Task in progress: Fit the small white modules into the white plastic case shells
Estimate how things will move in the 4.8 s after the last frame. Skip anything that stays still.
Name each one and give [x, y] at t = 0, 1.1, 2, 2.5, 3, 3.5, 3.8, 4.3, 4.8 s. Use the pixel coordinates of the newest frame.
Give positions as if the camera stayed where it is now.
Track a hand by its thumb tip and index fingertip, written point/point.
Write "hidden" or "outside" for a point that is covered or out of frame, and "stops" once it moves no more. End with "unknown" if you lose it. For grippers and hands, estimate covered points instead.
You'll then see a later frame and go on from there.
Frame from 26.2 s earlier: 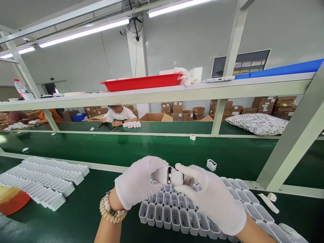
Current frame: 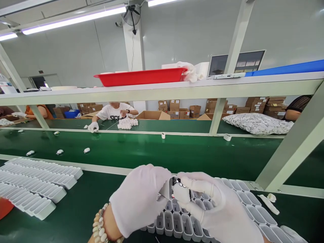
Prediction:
white plastic case shell: [167, 189] [169, 185] [185, 194] [187, 172] [177, 170] [178, 169] stops
small white module: [181, 192] [175, 185] [176, 189] hidden hidden hidden hidden hidden hidden
white plastic case shell: [145, 201] [145, 201] [145, 201] [145, 201] [145, 201] [145, 201] [145, 199] [135, 192] [136, 203]
small white module: [87, 150] [87, 150] [87, 150] [87, 150] [87, 150] [87, 150] [87, 150] [132, 156] [150, 202]
left hand: [157, 190]/[167, 188] [160, 191]/[165, 188] [177, 198]/[181, 183] [171, 179]/[170, 159] [132, 202]/[139, 188] [149, 207]/[149, 205] [152, 206]/[149, 206] [148, 198]/[145, 187] [147, 211]/[147, 191]
right hand: [182, 196]/[173, 188] [174, 190]/[177, 193] [172, 193]/[166, 165] [183, 165]/[184, 175] [176, 162]/[176, 165] [175, 162]/[178, 159] [151, 159]/[151, 155] [131, 156]/[132, 155] [160, 210]/[155, 196]

